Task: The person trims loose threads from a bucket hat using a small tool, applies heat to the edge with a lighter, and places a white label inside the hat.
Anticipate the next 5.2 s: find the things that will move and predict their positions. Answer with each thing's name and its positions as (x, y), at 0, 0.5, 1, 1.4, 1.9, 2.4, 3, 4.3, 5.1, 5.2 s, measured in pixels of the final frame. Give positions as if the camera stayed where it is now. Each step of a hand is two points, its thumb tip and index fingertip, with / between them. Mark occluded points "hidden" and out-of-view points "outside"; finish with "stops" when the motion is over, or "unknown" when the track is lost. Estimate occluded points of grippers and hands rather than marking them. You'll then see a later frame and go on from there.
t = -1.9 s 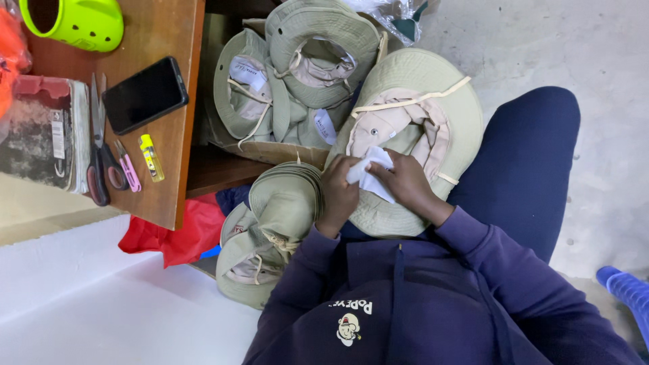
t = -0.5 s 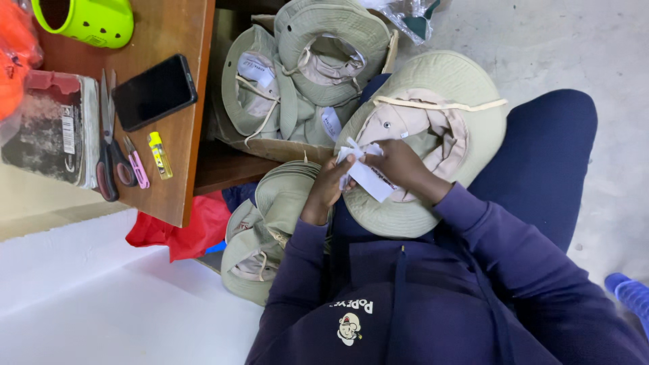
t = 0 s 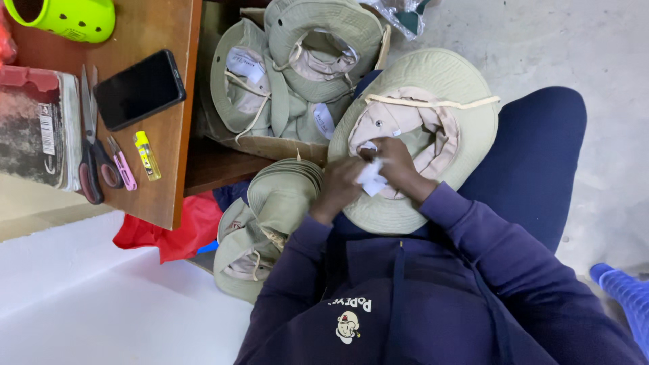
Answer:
khaki bucket hat: (414, 137) (413, 140) (414, 142) (415, 139) (411, 140) (414, 155) (404, 155) (374, 159) stops
white backing paper scraps: (371, 176) (365, 193) (364, 174) (369, 172) (383, 197) (328, 180) (396, 174) (373, 157) (373, 164) (378, 166)
left hand: (364, 175)/(369, 169) (373, 201)/(374, 183) (364, 174)/(364, 172) (376, 173)/(371, 179) (378, 195)/(385, 190) (339, 173)/(343, 164) (401, 180)/(400, 179) (392, 164)/(388, 155) (392, 168)/(388, 161) (401, 174)/(395, 161)
right hand: (359, 152)/(365, 151) (360, 146)/(367, 149) (371, 164)/(371, 162) (372, 162)/(373, 162) (368, 159)/(374, 155) (391, 198)/(376, 174) (399, 181)/(404, 151) (393, 159)/(396, 135) (388, 170)/(393, 156) (387, 169)/(392, 158)

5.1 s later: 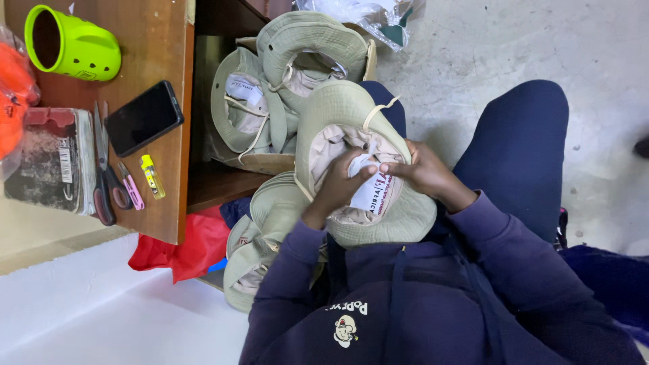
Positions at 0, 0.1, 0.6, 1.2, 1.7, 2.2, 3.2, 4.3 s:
white backing paper scraps: (360, 166) (363, 167) (378, 185) (389, 261) (350, 166) (365, 184) (380, 214) (359, 184)
left hand: (377, 168)/(374, 163) (385, 173)/(380, 161) (376, 180)/(382, 173) (377, 202)/(376, 195) (360, 165)/(366, 158) (377, 177)/(375, 176) (379, 200)/(378, 201) (369, 174)/(366, 171)
right hand: (374, 170)/(379, 157) (374, 170)/(378, 159) (383, 161)/(384, 149) (405, 151)/(407, 153) (381, 166)/(383, 150) (369, 186)/(376, 167) (374, 184)/(382, 173) (379, 189)/(383, 156)

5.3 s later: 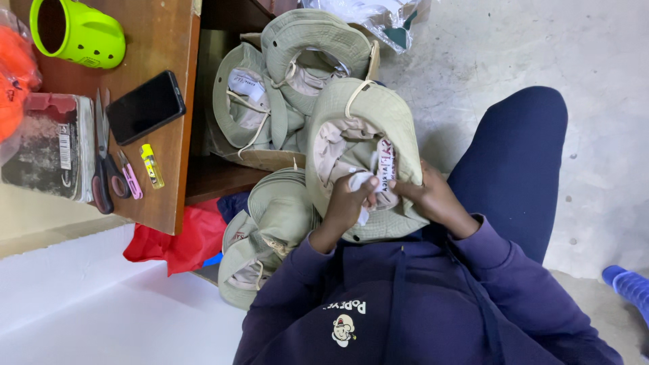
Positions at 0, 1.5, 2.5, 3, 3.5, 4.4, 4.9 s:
khaki bucket hat: (365, 157) (411, 146) hidden hidden (463, 150) (446, 72) (276, 230)
white backing paper scraps: (360, 187) (319, 160) hidden hidden hidden hidden hidden
clear plastic bag of paper scraps: (373, 16) (373, 16) outside outside (446, 1) stops
left hand: (377, 176)/(373, 192) (337, 150)/(331, 164) outside (451, 62)/(457, 52) (496, 29)/(500, 33) (393, 69)/(430, 39) (405, 123)/(401, 129)
right hand: (383, 183)/(392, 174) (438, 186)/(429, 156) unknown

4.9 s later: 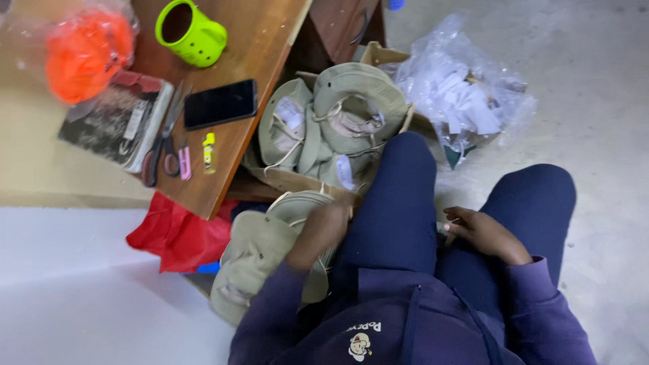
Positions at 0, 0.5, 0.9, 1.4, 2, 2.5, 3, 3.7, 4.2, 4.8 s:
khaki bucket hat: (359, 103) (273, 173) (286, 172) (339, 235) (330, 231) (300, 247) (340, 237) (353, 241) (418, 220) (396, 241)
left hand: (347, 214)/(344, 219) (260, 145)/(259, 125) (276, 204)/(273, 194) (350, 307)/(345, 294) (372, 284)/(370, 261) (305, 287)/(304, 278) (403, 233)/(401, 227) (385, 258)/(387, 238) (357, 232)/(361, 215) (364, 246)/(359, 234)
right hand: (445, 228)/(441, 215) (392, 238)/(390, 228) (390, 222)/(388, 218) (396, 217)/(395, 204) (375, 239)/(376, 239) (376, 240)/(383, 240) (393, 202)/(387, 202) (389, 251)/(378, 245) (412, 242)/(399, 220) (397, 241)/(386, 232)

